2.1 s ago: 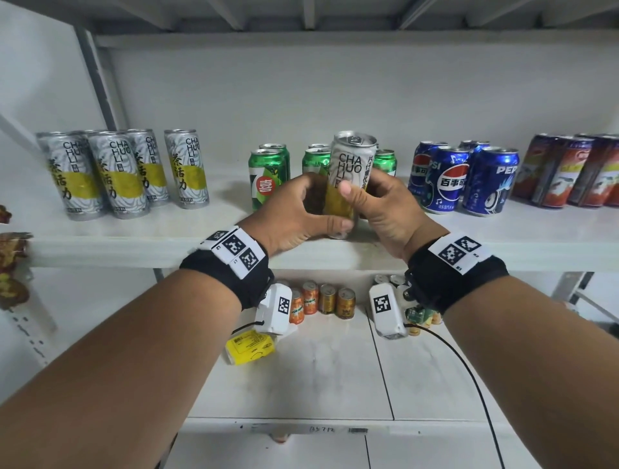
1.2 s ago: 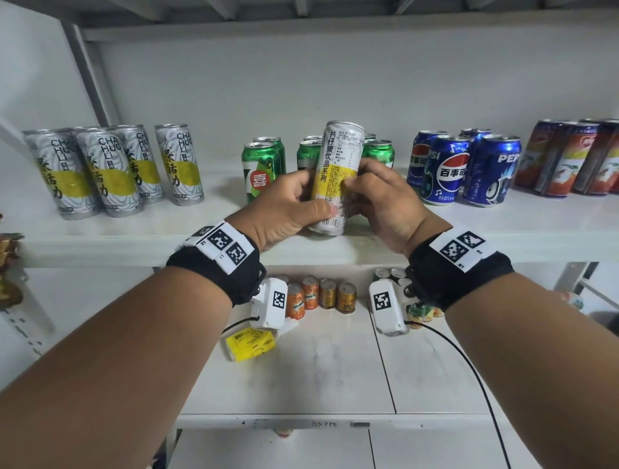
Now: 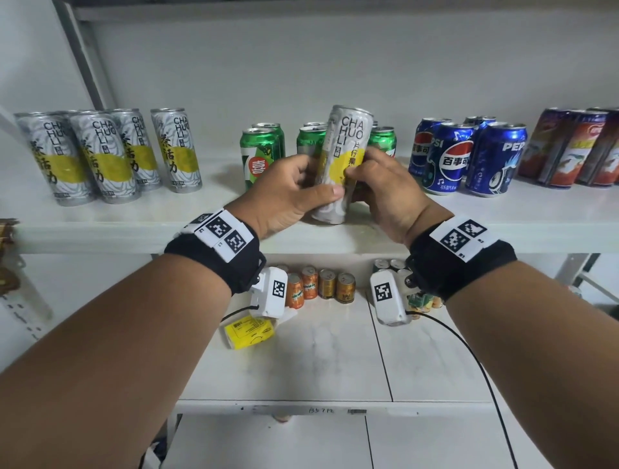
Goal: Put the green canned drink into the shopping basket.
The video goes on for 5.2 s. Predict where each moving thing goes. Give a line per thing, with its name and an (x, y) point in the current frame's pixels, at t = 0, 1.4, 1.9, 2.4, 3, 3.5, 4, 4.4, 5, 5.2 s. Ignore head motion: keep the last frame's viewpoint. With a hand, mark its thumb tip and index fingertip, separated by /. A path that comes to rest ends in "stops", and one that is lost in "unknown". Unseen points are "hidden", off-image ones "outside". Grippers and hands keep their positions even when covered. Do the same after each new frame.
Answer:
tall silver and yellow tea can: (341, 164) (303, 163) (184, 132) (196, 141) (187, 149) (193, 143) stops
green 7-Up can: (258, 157) (258, 157) (258, 157) (258, 157) (258, 157) (268, 176) (335, 182) (343, 174) (248, 170) (219, 172)
left hand: (342, 191)/(333, 172) (318, 201)/(309, 169) (196, 159)/(195, 143) (168, 116)/(171, 86) (200, 117)/(207, 104) (239, 171)/(237, 153) (347, 189)/(335, 170) (351, 189)/(339, 160) (245, 184)/(239, 155) (214, 192)/(208, 159)
right hand: (348, 170)/(338, 163) (301, 166)/(316, 160) (150, 100)/(144, 58) (172, 112)/(182, 98) (221, 123)/(234, 115) (245, 153)/(255, 128) (311, 150)/(325, 122) (342, 154)/(348, 150) (230, 147)/(244, 153) (193, 151)/(208, 145)

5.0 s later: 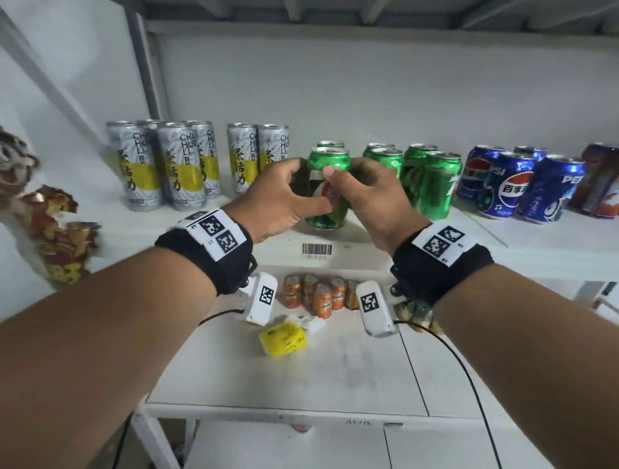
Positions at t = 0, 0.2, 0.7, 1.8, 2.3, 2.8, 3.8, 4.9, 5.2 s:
green 7-Up can: (328, 189) (298, 188) (292, 195) (302, 188) (304, 189) (305, 193) (303, 188) (311, 192) (301, 192)
left hand: (338, 204)/(326, 175) (301, 209)/(293, 177) (291, 228)/(290, 180) (291, 190)/(295, 203) (301, 228)/(300, 198) (304, 230)/(298, 197) (301, 221)/(297, 198) (298, 206)/(302, 203) (293, 201)/(294, 195)
right hand: (327, 169)/(331, 173) (292, 170)/(298, 164) (284, 197)/(296, 181) (303, 170)/(300, 194) (293, 196)/(298, 186) (288, 190)/(308, 177) (294, 176)/(298, 182) (310, 182)/(305, 186) (300, 172)/(294, 188)

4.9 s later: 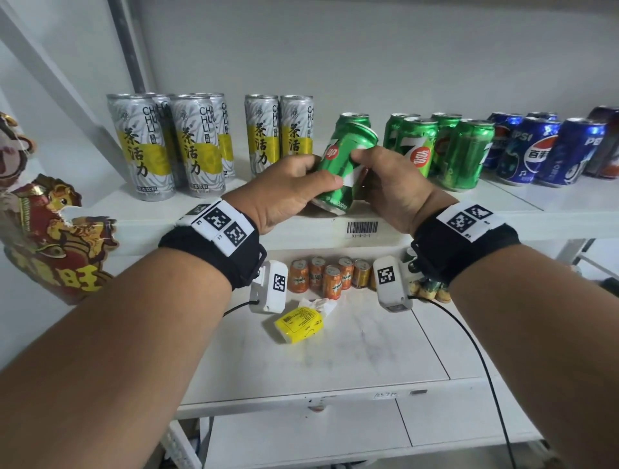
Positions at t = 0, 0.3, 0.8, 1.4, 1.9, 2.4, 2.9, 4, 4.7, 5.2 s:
green 7-Up can: (344, 167) (337, 168) (336, 166) (319, 174) (312, 171) (317, 171) (319, 159) stops
green 7-Up can: (352, 121) (352, 121) (352, 121) (352, 121) (362, 144) (402, 130) (473, 166) (527, 168) (523, 167) (534, 163)
left hand: (340, 182)/(339, 180) (339, 177)/(331, 172) (351, 192)/(336, 167) (343, 137)/(330, 122) (340, 134)/(331, 124) (364, 139)/(357, 111) (449, 188)/(438, 172) (472, 181)/(458, 167) (472, 176)/(459, 168) (477, 197)/(456, 159)
right hand: (351, 156)/(338, 161) (344, 144)/(333, 163) (340, 159)/(342, 161) (349, 107)/(338, 101) (340, 142)/(333, 124) (370, 129)/(366, 104) (426, 143)/(435, 117) (477, 154)/(460, 156) (478, 151)/(460, 160) (497, 156)/(466, 144)

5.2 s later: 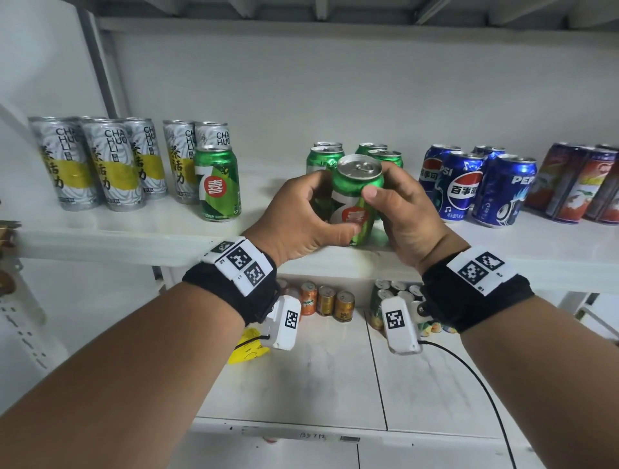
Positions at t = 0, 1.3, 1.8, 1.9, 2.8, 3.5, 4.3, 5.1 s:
green 7-Up can: (355, 199) (359, 187) (363, 199) (363, 199) (361, 196) (357, 202) (363, 203) (247, 159)
left hand: (356, 231)/(347, 190) (365, 229)/(345, 187) (377, 234)/(355, 190) (370, 233)/(353, 194) (363, 229)/(351, 194) (355, 225)/(349, 195) (371, 238)/(360, 209) (242, 172)/(231, 149)
right hand: (362, 190)/(356, 176) (363, 179)/(363, 177) (348, 190)/(361, 177) (351, 189)/(353, 180) (351, 191)/(360, 176) (356, 185)/(365, 181) (368, 188)/(366, 172) (232, 137)/(246, 112)

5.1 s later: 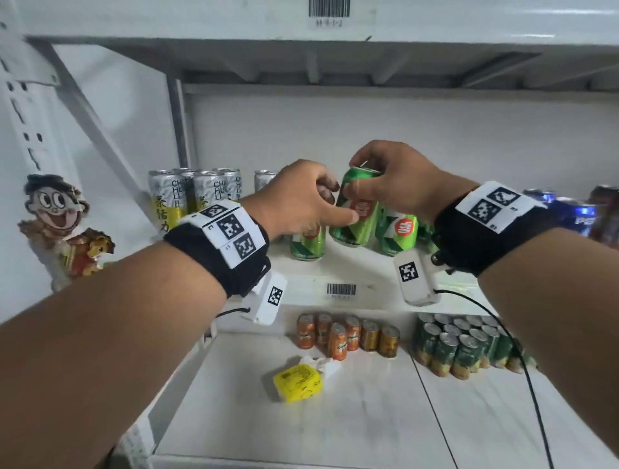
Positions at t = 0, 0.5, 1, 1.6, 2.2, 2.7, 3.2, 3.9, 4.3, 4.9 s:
green 7-Up can: (308, 238) (308, 228) (330, 228) (344, 227) stops
green 7-Up can: (356, 207) (343, 222) (356, 198) stops
green 7-Up can: (398, 231) hidden hidden (399, 228) (449, 235) (471, 243) stops
left hand: (355, 218)/(337, 198) (322, 214)/(307, 202) (343, 214)/(331, 199) (359, 212)/(346, 190) (452, 260)/(442, 236) (474, 263)/(461, 248) (476, 247)/(451, 242) (466, 269)/(450, 227) (484, 261)/(447, 230) (479, 264)/(451, 237)
right hand: (344, 189)/(353, 167) (328, 212)/(329, 192) (348, 200)/(338, 179) (387, 210)/(393, 201) (434, 207)/(440, 192) (465, 225)/(453, 225) (471, 227)/(450, 236) (467, 252)/(462, 224) (471, 236)/(453, 228) (474, 236)/(464, 232)

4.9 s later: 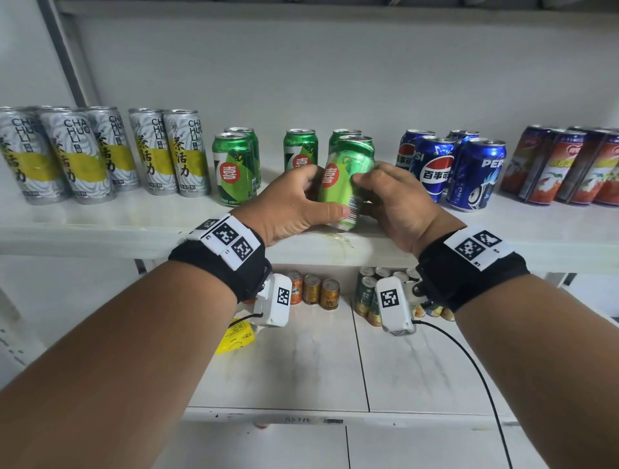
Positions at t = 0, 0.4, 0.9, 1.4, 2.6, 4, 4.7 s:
green 7-Up can: (344, 185) (346, 184) (346, 185) (345, 185) (343, 185) (123, 181) hidden
left hand: (350, 211)/(340, 183) (355, 212)/(339, 187) (357, 209)/(331, 181) (353, 214)/(338, 180) (345, 203)/(339, 184) (135, 172)/(122, 154) (253, 128)/(246, 120)
right hand: (353, 180)/(347, 176) (347, 176)/(344, 168) (346, 177)/(344, 170) (346, 181)/(343, 168) (351, 174)/(346, 173) (125, 145)/(141, 136) (269, 123)/(277, 115)

